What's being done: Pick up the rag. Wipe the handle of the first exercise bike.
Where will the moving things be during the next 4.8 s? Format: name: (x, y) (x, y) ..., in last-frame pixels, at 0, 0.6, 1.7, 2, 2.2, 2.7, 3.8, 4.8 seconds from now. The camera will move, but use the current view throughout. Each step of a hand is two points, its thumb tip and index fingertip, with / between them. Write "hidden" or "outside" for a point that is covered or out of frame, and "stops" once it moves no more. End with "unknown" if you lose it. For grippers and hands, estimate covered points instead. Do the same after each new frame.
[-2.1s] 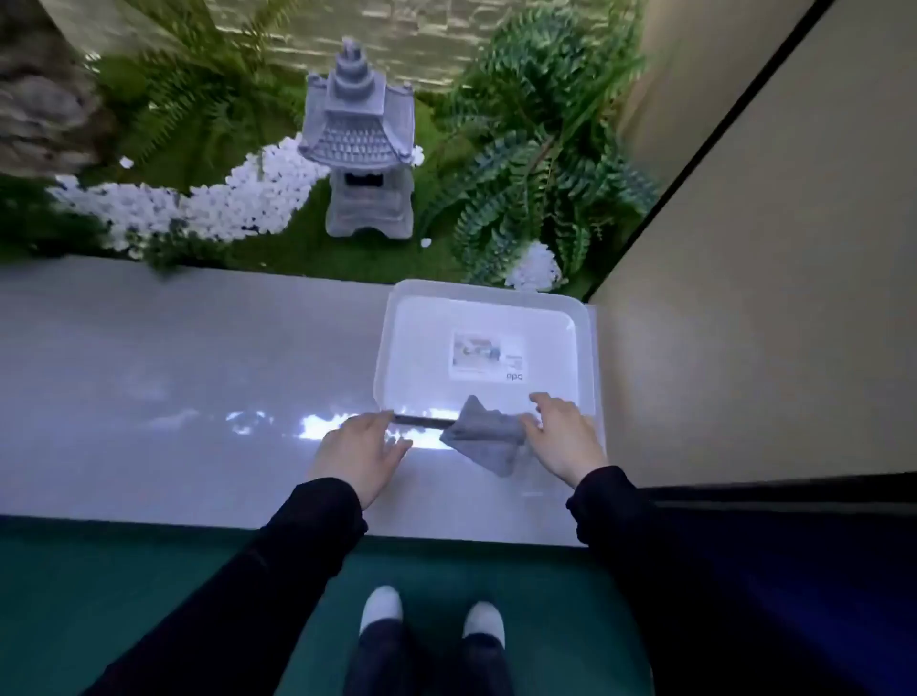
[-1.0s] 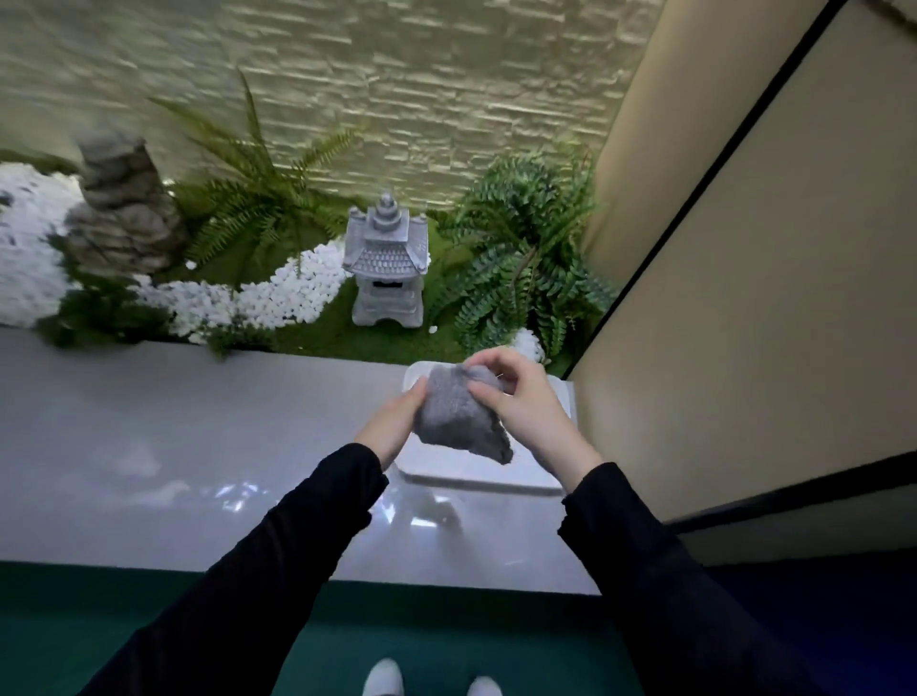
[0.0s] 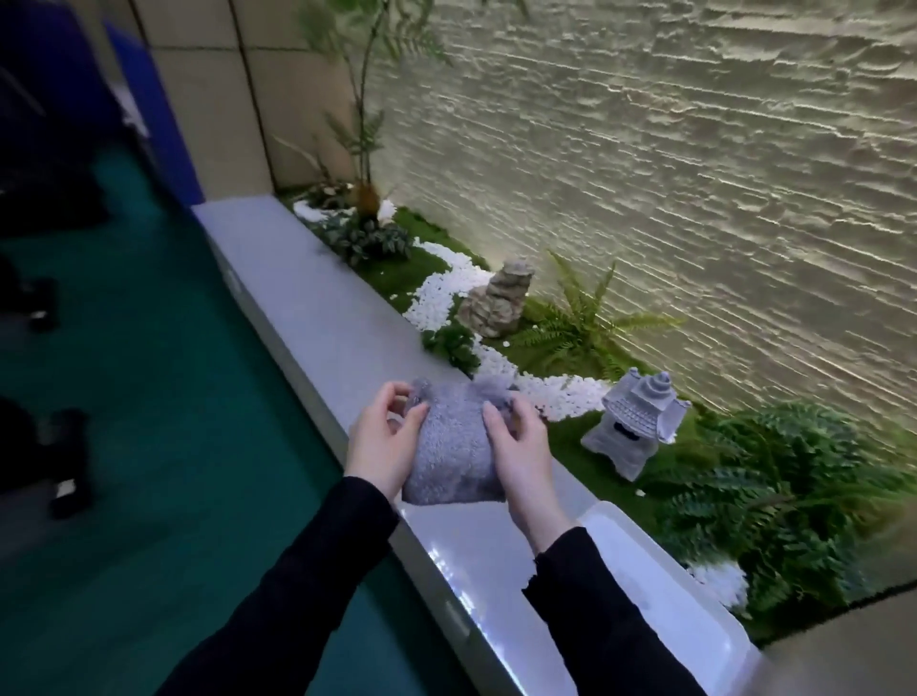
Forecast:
gray rag: (454, 445) (264, 599) hidden hidden hidden hidden hidden hidden
left hand: (425, 404)/(422, 403) (200, 574)/(223, 578) unknown
right hand: (483, 405)/(480, 399) (225, 592)/(246, 578) unknown

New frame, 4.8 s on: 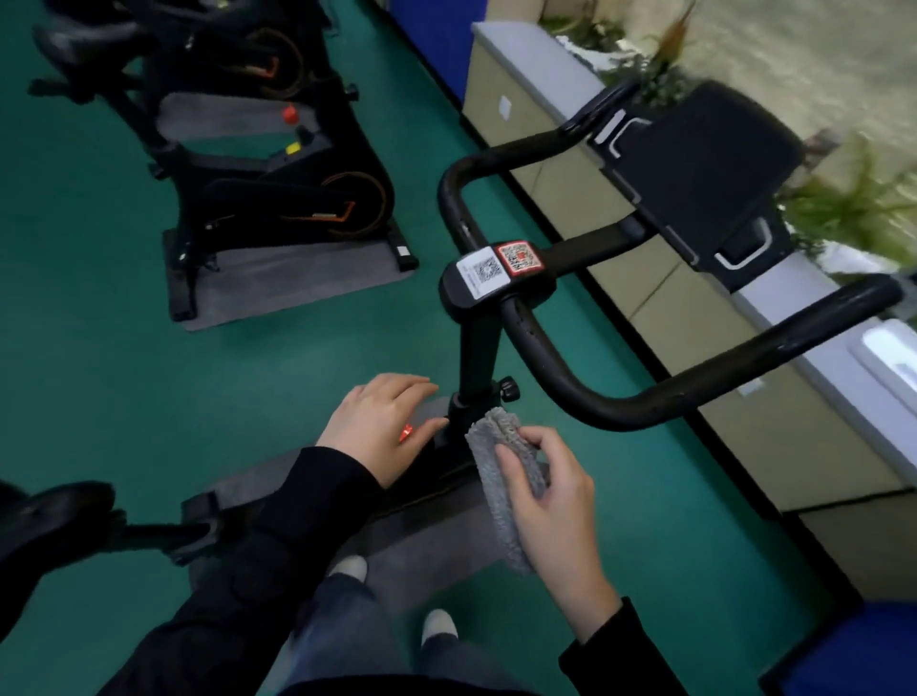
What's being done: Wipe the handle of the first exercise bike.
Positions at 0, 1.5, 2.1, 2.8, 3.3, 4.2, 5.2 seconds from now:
gray rag: (500, 476) (526, 321) (573, 368) (566, 374) (493, 369) (477, 378) (526, 420)
left hand: (445, 418)/(437, 381) (483, 308)/(498, 267) (483, 302)/(500, 267) (481, 304)/(499, 267) (476, 301)/(498, 268) (462, 297)/(494, 270) (489, 297)/(510, 288)
right hand: (498, 446)/(506, 444) (513, 322)/(524, 315) (549, 321)/(553, 335) (563, 354)/(571, 362) (501, 348)/(510, 348) (490, 364)/(503, 364) (552, 401)/(562, 416)

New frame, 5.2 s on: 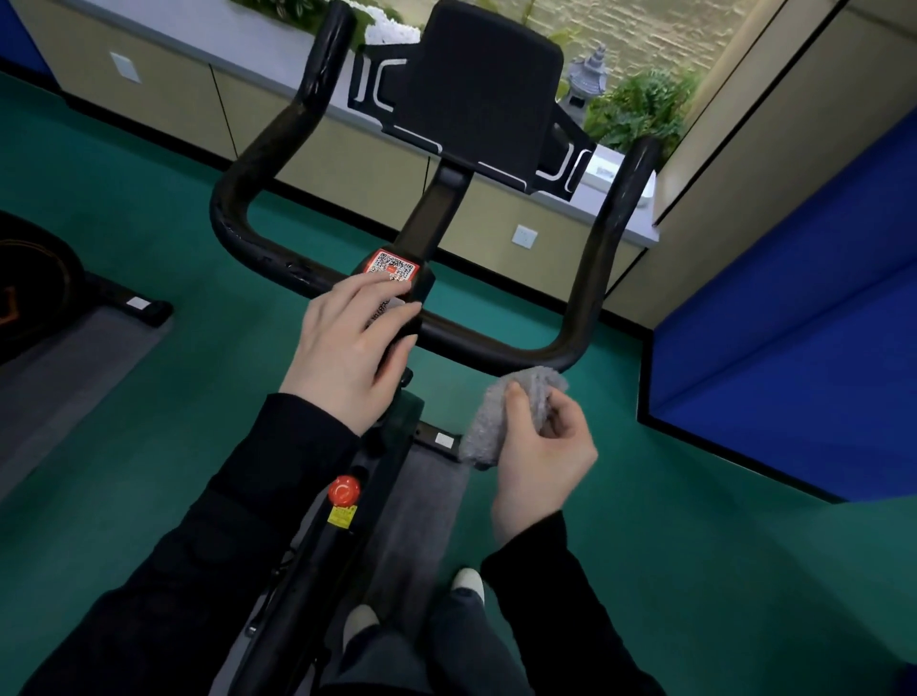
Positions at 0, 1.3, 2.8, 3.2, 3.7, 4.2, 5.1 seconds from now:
gray rag: (506, 413) (543, 338) (592, 345) (588, 362) (574, 385) (515, 406) (598, 363)
left hand: (405, 333)/(410, 308) (468, 349)/(452, 320) (525, 358)/(506, 348) (527, 355)/(508, 348) (528, 356)/(509, 348) (527, 356)/(513, 346) (576, 353)/(545, 331)
right hand: (517, 384)/(529, 388) (550, 323)/(521, 328) (601, 345)/(611, 323) (584, 361)/(597, 350) (570, 386)/(597, 368) (519, 396)/(511, 378) (601, 343)/(610, 335)

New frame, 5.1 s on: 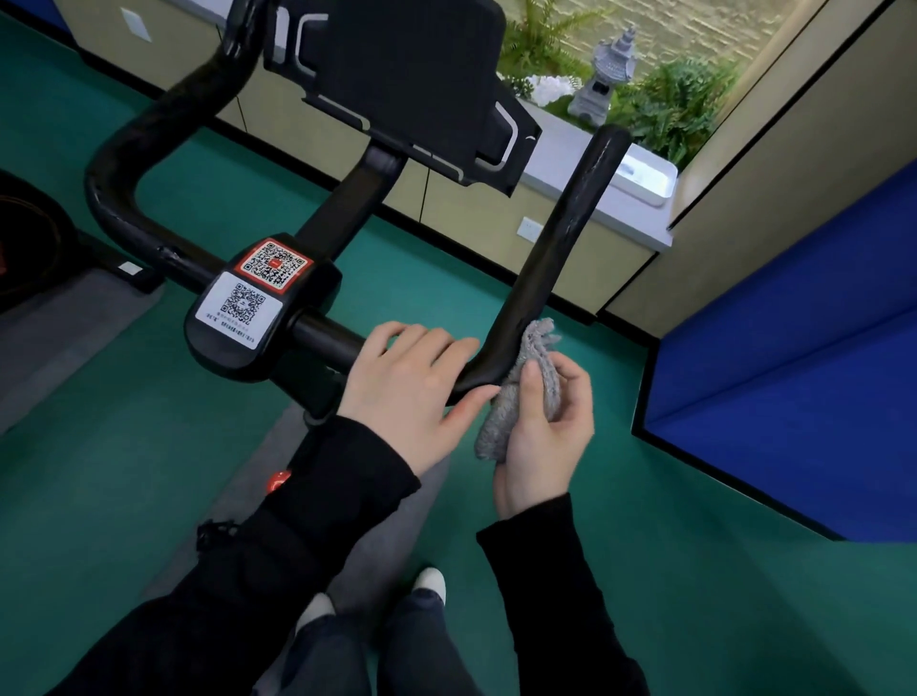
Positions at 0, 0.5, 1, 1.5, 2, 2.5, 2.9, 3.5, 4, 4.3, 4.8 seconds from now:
gray rag: (521, 390) (531, 313) (511, 295) (513, 288) (530, 284) (520, 364) (526, 345) (570, 272) (562, 247) (553, 247) (583, 236)
left hand: (490, 378)/(464, 347) (492, 376)/(474, 355) (495, 376)/(475, 354) (490, 377)/(473, 356) (492, 377)/(472, 358) (496, 381)/(464, 357) (515, 351)/(479, 325) (545, 306)/(516, 273) (547, 304)/(516, 273) (548, 303)/(517, 271) (550, 290)/(519, 268)
right hand: (529, 367)/(538, 359) (518, 316)/(515, 304) (484, 310)/(481, 301) (482, 308)/(476, 310) (526, 284)/(517, 275) (527, 348)/(518, 325) (532, 326)/(524, 303) (567, 273)/(565, 255) (564, 261)/(555, 240) (550, 261)/(544, 242) (583, 245)/(586, 227)

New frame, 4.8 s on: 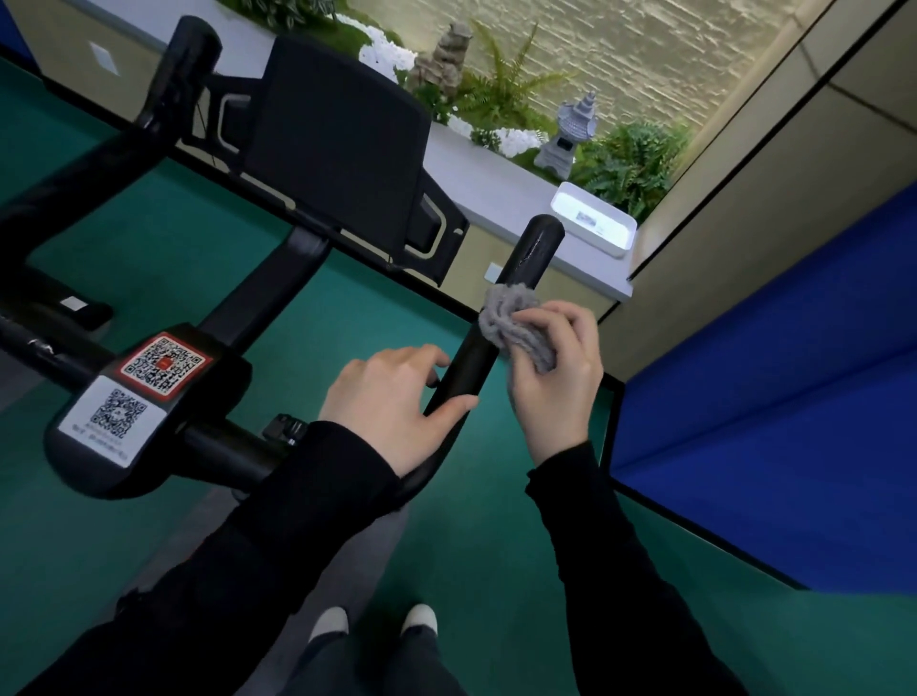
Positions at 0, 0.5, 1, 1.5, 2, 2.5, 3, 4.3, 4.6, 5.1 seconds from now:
gray rag: (517, 326) (517, 342) (515, 349) (534, 328) (516, 347) (533, 318) (550, 281) (483, 276) (512, 236) (569, 230)
left hand: (478, 388)/(450, 357) (485, 374)/(465, 338) (484, 373)/(465, 338) (483, 375)/(465, 340) (483, 374)/(465, 338) (483, 371)/(466, 338) (482, 373)/(464, 337) (486, 371)/(466, 337) (500, 347)/(467, 312) (508, 333)/(493, 283)
right hand: (518, 334)/(520, 317) (519, 333)/(531, 319) (502, 330)/(519, 323) (542, 303)/(550, 304) (511, 341)/(524, 312) (521, 312)/(540, 284) (541, 273)/(552, 260) (477, 273)/(482, 273) (503, 236)/(498, 236) (568, 218)/(556, 208)

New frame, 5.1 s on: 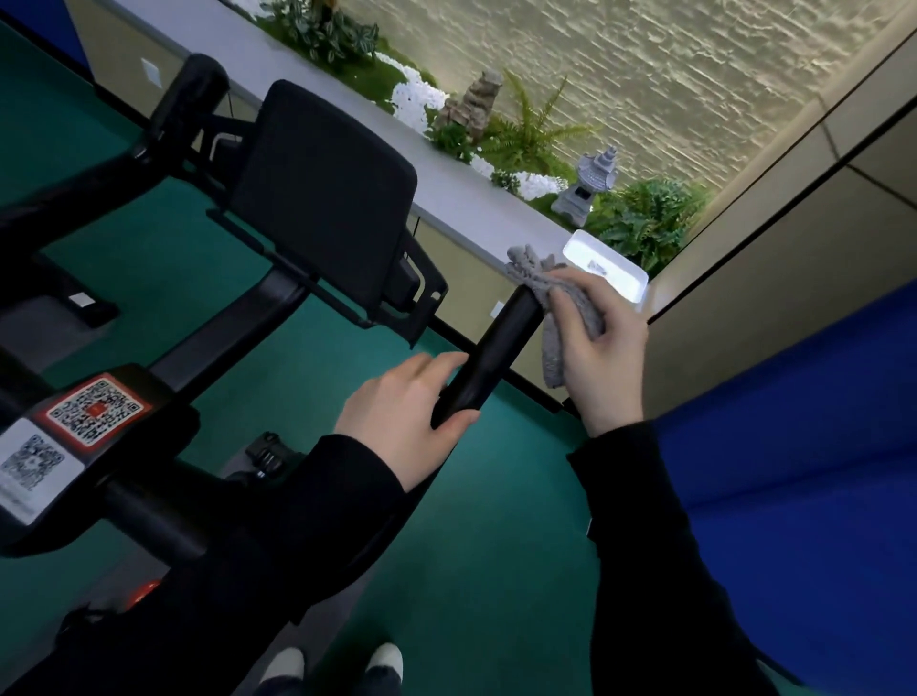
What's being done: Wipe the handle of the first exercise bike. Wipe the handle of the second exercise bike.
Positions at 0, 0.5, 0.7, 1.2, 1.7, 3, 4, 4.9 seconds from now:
gray rag: (556, 301) (536, 344) (517, 363) (493, 425) (571, 463) outside (764, 442) (669, 290)
left hand: (482, 403)/(472, 346) (477, 402)/(470, 347) (478, 404)/(470, 349) (477, 408)/(473, 353) (487, 423)/(472, 369) (677, 674)/(649, 617) (644, 427)/(620, 397) (594, 316)/(566, 301)
right hand: (556, 289)/(544, 278) (548, 325)/(537, 298) (523, 346)/(512, 321) (487, 399)/(476, 373) (577, 447)/(575, 429) outside (764, 433)/(763, 428) (664, 284)/(665, 277)

